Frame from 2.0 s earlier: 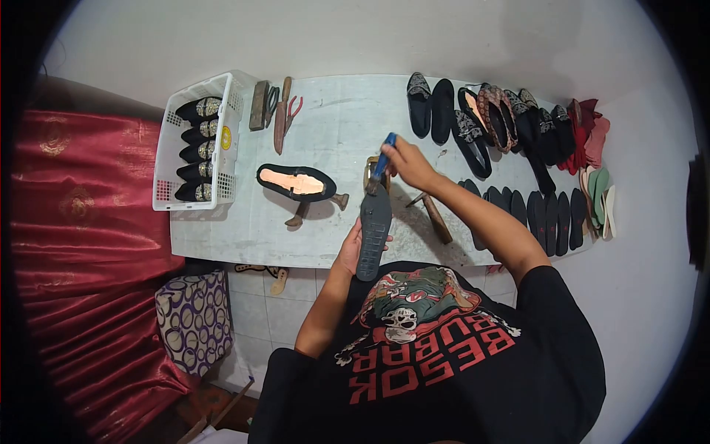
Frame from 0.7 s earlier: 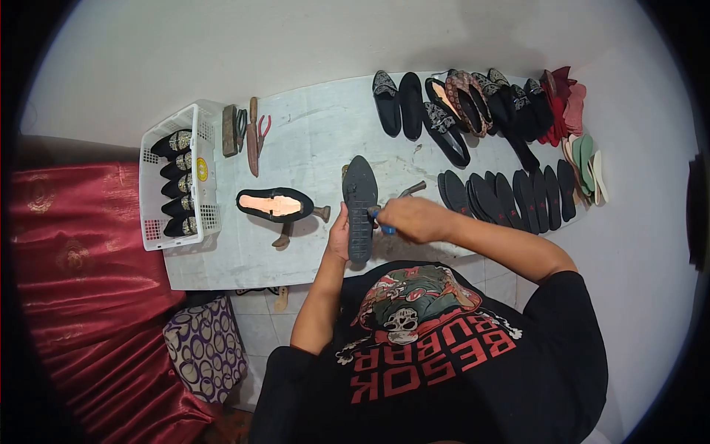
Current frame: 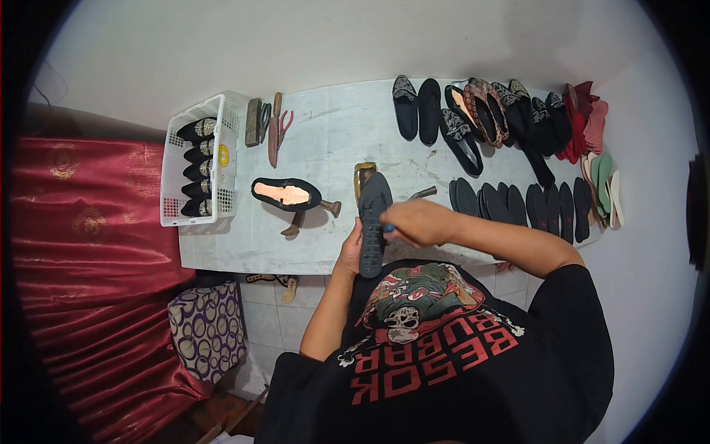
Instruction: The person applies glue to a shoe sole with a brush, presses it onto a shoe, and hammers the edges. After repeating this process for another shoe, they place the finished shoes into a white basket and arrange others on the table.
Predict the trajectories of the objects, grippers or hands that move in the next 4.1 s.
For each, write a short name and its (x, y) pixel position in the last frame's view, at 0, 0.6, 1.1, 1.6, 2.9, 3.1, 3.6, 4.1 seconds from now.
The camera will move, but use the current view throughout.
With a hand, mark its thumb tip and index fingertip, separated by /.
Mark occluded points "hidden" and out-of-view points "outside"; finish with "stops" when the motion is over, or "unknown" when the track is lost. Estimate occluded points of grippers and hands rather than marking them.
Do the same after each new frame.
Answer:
black rubber shoe sole: (373, 224) (358, 222) (351, 234) (348, 237) (365, 155) (370, 156) (374, 141) (369, 152)
blue-handled glue brush: (385, 226) (353, 190) (374, 159) (374, 160) (390, 213) (413, 156) (426, 181) (413, 230)
left hand: (354, 218)/(383, 219) (340, 210)/(368, 209) (338, 232)/(358, 230) (335, 237)/(354, 231) (345, 156)/(374, 147) (349, 155)/(375, 144) (349, 143)/(381, 133) (344, 155)/(375, 139)
right hand: (389, 237)/(385, 221) (363, 201)/(349, 185) (374, 154)/(379, 151) (374, 155)/(378, 150) (394, 224)/(385, 209) (415, 167)/(414, 148) (422, 190)/(425, 178) (412, 243)/(412, 229)

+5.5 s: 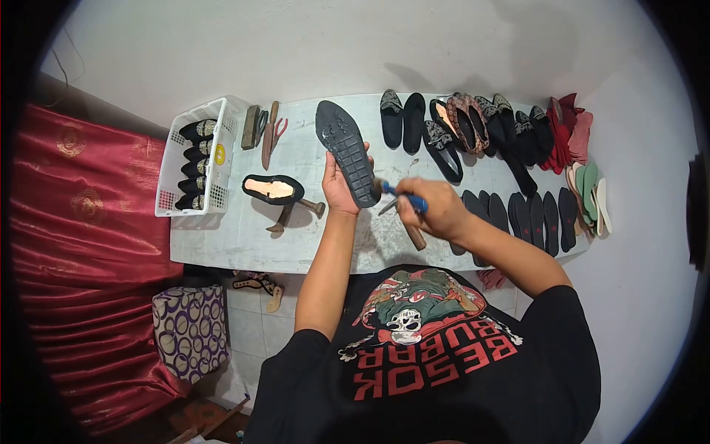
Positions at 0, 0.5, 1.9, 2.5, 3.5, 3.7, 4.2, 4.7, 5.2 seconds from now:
black rubber shoe sole: (347, 153) (339, 145) (357, 202) (381, 239) (259, 183) (250, 182) (261, 185) stops
blue-handled glue brush: (401, 194) (372, 201) (352, 188) stops
left hand: (325, 153)/(347, 138) (319, 143)/(341, 130) (345, 189)/(359, 180) (366, 238)/(368, 264) (240, 191)/(246, 167) (233, 190)/(237, 167) (240, 192)/(246, 172) stops
right hand: (397, 202)/(400, 190) (367, 206)/(370, 193) (388, 164)/(384, 166) (399, 211)/(405, 220) (279, 200)/(287, 187) (269, 198)/(279, 184) (282, 203)/(292, 191) (281, 203)/(290, 189) (275, 200)/(282, 170)

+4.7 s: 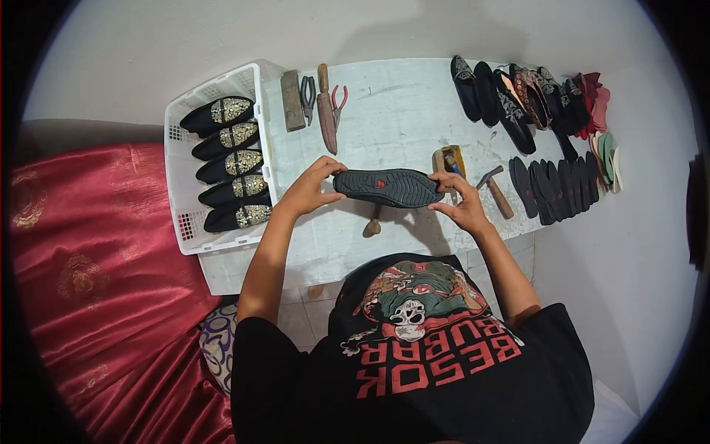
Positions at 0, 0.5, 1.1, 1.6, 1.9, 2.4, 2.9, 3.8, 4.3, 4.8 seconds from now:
wooden-handled hammer: (497, 192) (497, 192) (497, 192) (497, 192) (497, 192) (497, 192) (497, 192) (494, 192) (525, 188) (463, 187)
left hand: (342, 199)/(346, 172) (346, 203)/(354, 166) (342, 198)/(348, 168) (348, 198)/(355, 163) (346, 198)/(350, 167) (345, 196)/(350, 164) (366, 197)/(373, 168) (393, 212)/(410, 177) (414, 206)/(403, 168) (416, 202)/(406, 170)
right hand: (430, 209)/(441, 192) (428, 208)/(428, 168) (429, 208)/(423, 174) (424, 209)/(420, 163) (425, 210)/(416, 175) (424, 210)/(420, 169) (422, 211)/(421, 168) (502, 210)/(503, 199) (526, 209)/(522, 201) (462, 207)/(466, 199)

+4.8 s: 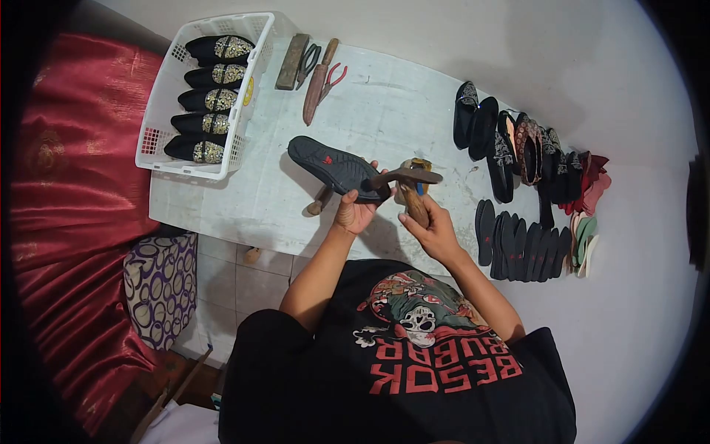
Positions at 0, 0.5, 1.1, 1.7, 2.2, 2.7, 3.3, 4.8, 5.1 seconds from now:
wooden-handled hammer: (412, 196) (402, 200) (400, 204) (404, 186) (400, 188) (401, 191) (387, 178) (354, 174) (344, 172)
left hand: (357, 193)/(364, 161) (356, 192)/(373, 164) (360, 192)/(369, 163) (359, 193)/(364, 161) (288, 173)/(296, 170) (315, 149)/(305, 132) (312, 150)/(302, 131) (292, 144)/(296, 138) (291, 144)/(294, 132)
right hand: (402, 216)/(411, 211) (400, 219)/(414, 209) (408, 227)/(420, 215) (404, 205)/(418, 195) (405, 209)/(418, 197) (404, 209)/(415, 196) (389, 198)/(401, 189) (364, 189)/(375, 178) (354, 189)/(366, 178)

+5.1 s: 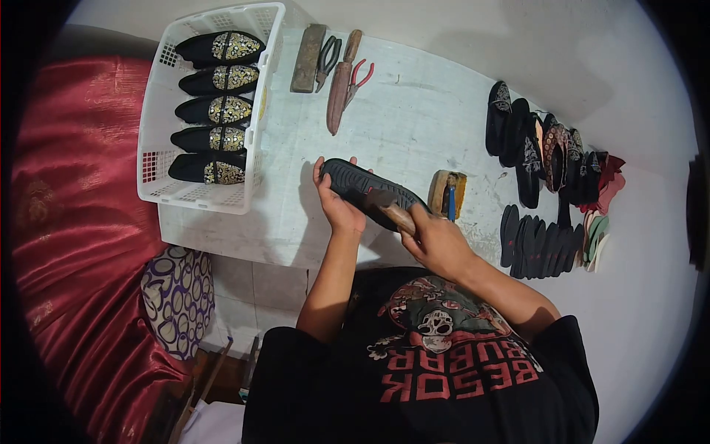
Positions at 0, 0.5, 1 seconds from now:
wooden-handled hammer: (393, 211) (386, 200) (360, 194)
right hand: (406, 233)/(417, 220) (393, 219)/(404, 204) (371, 215)/(381, 199)

